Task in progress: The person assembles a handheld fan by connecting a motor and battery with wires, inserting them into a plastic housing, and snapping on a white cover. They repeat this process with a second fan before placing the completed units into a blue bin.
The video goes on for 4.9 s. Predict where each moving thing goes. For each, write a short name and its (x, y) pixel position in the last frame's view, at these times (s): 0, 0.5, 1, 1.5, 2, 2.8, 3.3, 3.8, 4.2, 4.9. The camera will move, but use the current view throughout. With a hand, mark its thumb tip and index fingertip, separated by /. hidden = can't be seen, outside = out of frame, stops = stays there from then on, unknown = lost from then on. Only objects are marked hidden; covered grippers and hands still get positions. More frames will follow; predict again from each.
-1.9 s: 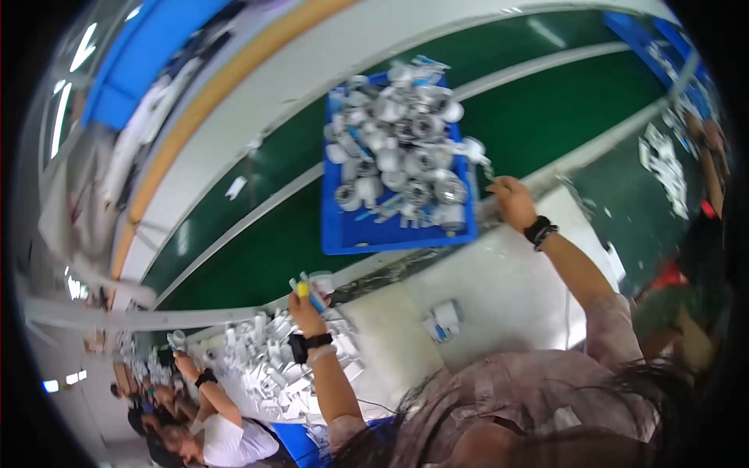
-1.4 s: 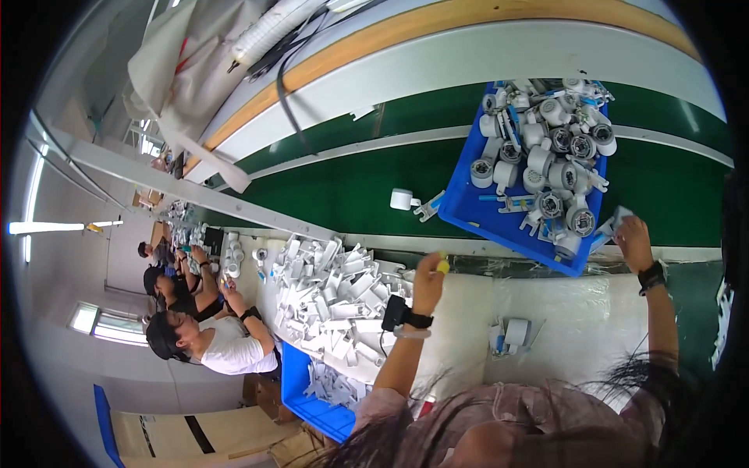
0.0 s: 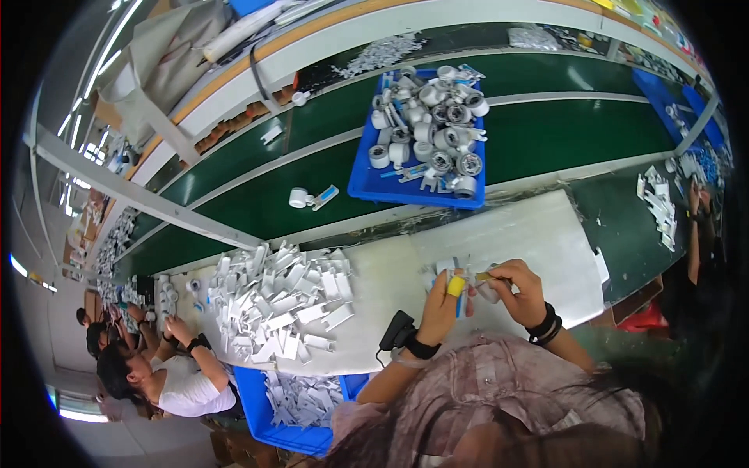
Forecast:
white handheld fan with blue battery: (472, 289) (482, 285) (486, 288) (484, 289) (493, 296) (463, 296) (459, 299) (471, 301) (461, 297) (470, 296)
left hand: (459, 285)/(465, 272) (469, 310)/(475, 278) (470, 314)/(482, 289) (477, 311)/(483, 287) (487, 300)/(489, 285) (467, 302)/(461, 283) (463, 303)/(456, 287) (469, 306)/(463, 295) (446, 318)/(443, 305) (449, 319)/(446, 308)
right hand: (492, 286)/(494, 276) (486, 305)/(487, 298) (487, 305)/(488, 297) (489, 305)/(491, 297) (500, 296)/(500, 295) (489, 283)/(484, 270) (481, 291)/(479, 276) (491, 297)/(491, 279) (470, 305)/(477, 276) (469, 309)/(476, 281)

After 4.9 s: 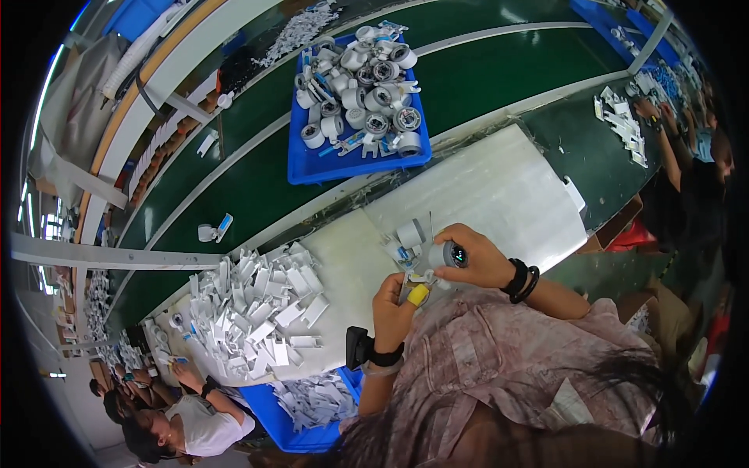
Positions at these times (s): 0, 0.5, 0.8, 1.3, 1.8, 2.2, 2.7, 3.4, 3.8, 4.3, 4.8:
white handheld fan with blue battery: (435, 262) (440, 258) (439, 254) (375, 234) (261, 168) (214, 267) stops
white handheld fan with blue battery: (407, 240) (407, 240) (407, 240) (407, 240) (407, 240) (391, 250) (409, 269) (408, 277) (424, 275) (432, 275) (433, 276)
left hand: (422, 289)/(416, 278) (422, 288)/(417, 278) (421, 285)/(419, 275) (373, 263)/(377, 257) (308, 231)/(285, 222) (384, 262)/(377, 254) (407, 263)/(410, 255) (404, 276)/(407, 260) (428, 284)/(421, 263) (439, 292)/(433, 270) (439, 291)/(433, 270)
right hand: (440, 273)/(439, 243) (441, 274)/(441, 243) (439, 272)/(441, 242) (441, 250)/(436, 225) (426, 255)/(414, 249) (408, 258)/(398, 252) (428, 262)/(417, 263) (445, 268)/(444, 258) (450, 273)/(445, 268) (450, 279)/(447, 272) (449, 280)/(446, 275)

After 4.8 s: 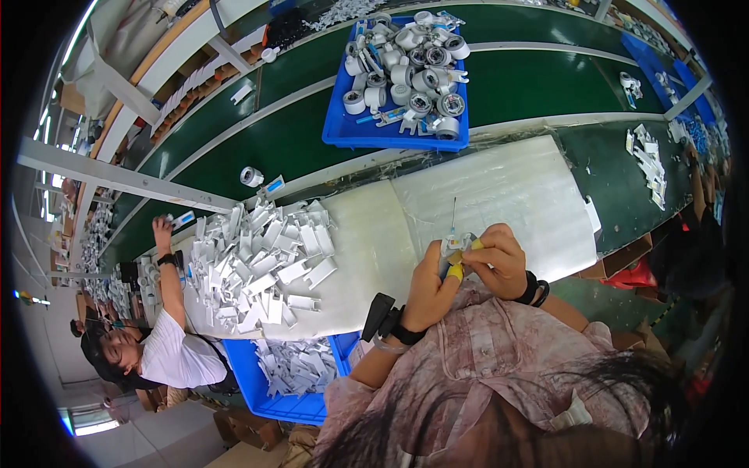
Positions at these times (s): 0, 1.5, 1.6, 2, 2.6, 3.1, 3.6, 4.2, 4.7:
white handheld fan with blue battery: (455, 252) (455, 252) (454, 251) (454, 243) (463, 241) (469, 242) (472, 244) (457, 252) (457, 256)
left hand: (455, 271)/(453, 249) (444, 254)/(452, 251) (444, 253)/(451, 251) (432, 247)/(446, 244) (444, 259)/(445, 244) (445, 265)/(448, 251) (450, 269)/(455, 256) (451, 264)/(455, 250) (459, 272)/(452, 248)
right hand: (467, 262)/(467, 255) (463, 260)/(464, 252) (462, 259)/(462, 249) (466, 241)/(456, 219) (470, 249)/(471, 213) (475, 250)/(477, 211) (479, 249)/(479, 212) (464, 268)/(463, 260) (469, 267)/(470, 264)

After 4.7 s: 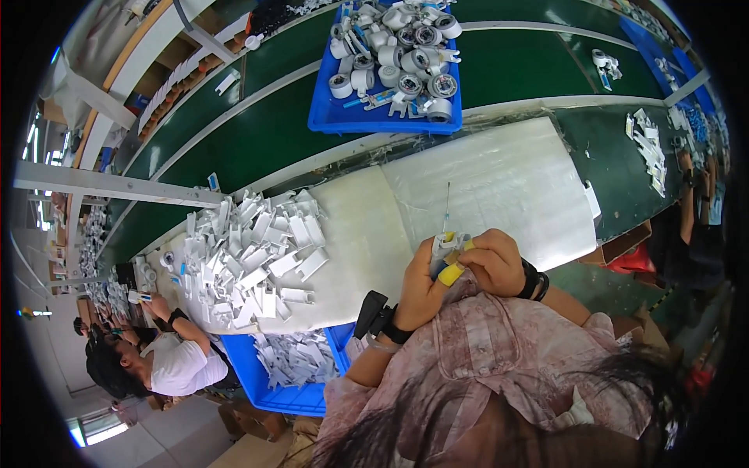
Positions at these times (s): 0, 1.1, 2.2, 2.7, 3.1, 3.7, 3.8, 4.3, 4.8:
white handheld fan with blue battery: (451, 248) (452, 247) (447, 248) (450, 242) (465, 238) (454, 241) (453, 241) (441, 236) (403, 224)
left hand: (453, 264)/(446, 238) (453, 267)/(450, 244) (437, 253)/(442, 243) (420, 242)/(432, 236) (441, 256)/(453, 250) (432, 252)/(449, 246) (433, 248)/(451, 242) (440, 218)/(454, 218) (391, 214)/(411, 209)
right hand: (464, 259)/(465, 257) (464, 258)/(464, 254) (459, 263)/(463, 244) (474, 262)/(468, 211) (480, 246)/(468, 216) (454, 238)/(445, 220) (451, 236)/(444, 218) (422, 193)/(423, 206) (444, 243)/(429, 220)

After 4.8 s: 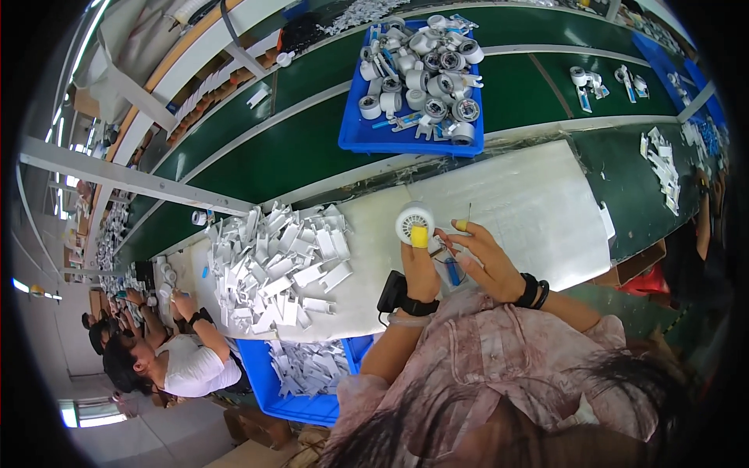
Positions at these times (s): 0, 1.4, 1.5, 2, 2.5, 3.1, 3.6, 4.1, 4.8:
white handheld fan with blue battery: (427, 240) (361, 270) (341, 287) (321, 305) (326, 306) (336, 293) (340, 284) stops
white plastic handle cover: (336, 276) (336, 276) (337, 276) (345, 277) (366, 284) (365, 286) (364, 286) (364, 284) (375, 290)
left hand: (417, 229)/(435, 226) (349, 266)/(363, 257) (329, 282)/(340, 272) (309, 307)/(316, 293) (314, 308)/(321, 295) (324, 294)/(328, 284) (328, 283)/(332, 273) (330, 281)/(335, 270) (330, 281)/(341, 270)
right hand: (465, 258)/(452, 237) (427, 281)/(407, 257) (409, 264)/(392, 252) (363, 273)/(354, 264) (384, 287)/(367, 270) (383, 298)/(370, 276) (380, 300)/(368, 276) (382, 297)/(367, 273) (392, 304)/(380, 281)

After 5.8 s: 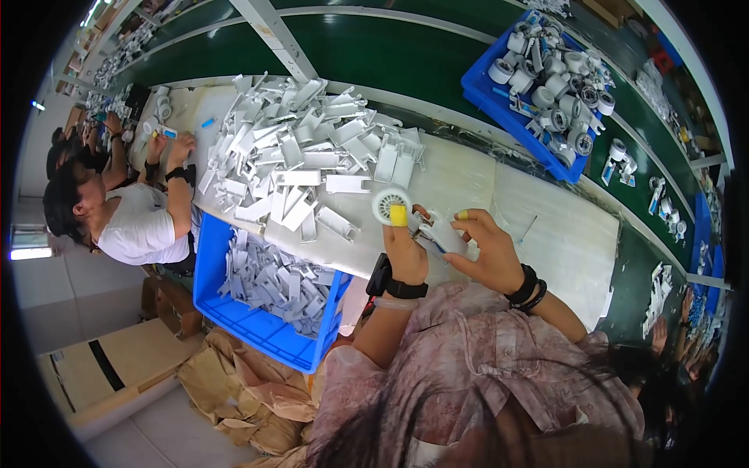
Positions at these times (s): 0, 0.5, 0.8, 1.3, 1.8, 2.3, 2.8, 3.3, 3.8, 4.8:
white handheld fan with blue battery: (405, 216) (409, 217) (415, 213) (426, 206) (437, 199) (453, 199) (503, 215) (515, 237) (517, 253) (519, 268)
white plastic handle cover: (445, 235) (439, 238) (445, 239) (453, 233) (462, 233) (464, 242) (479, 226) (483, 244) (485, 260) (490, 285)
left hand: (395, 208)/(406, 201) (407, 209)/(410, 201) (430, 222)/(417, 199) (438, 210)/(420, 185) (451, 217)/(448, 194) (450, 217)/(458, 199) (481, 234)/(482, 196) (484, 240)/(503, 220) (487, 268)/(489, 248) (494, 285)/(500, 276)
right hand: (451, 258)/(455, 225) (442, 261)/(449, 229) (441, 259)/(452, 228) (454, 248)/(443, 247) (462, 255)/(462, 243) (474, 289)/(467, 266) (541, 235)/(522, 208) (522, 263)/(525, 218) (554, 266)/(524, 230) (556, 236)/(523, 249)

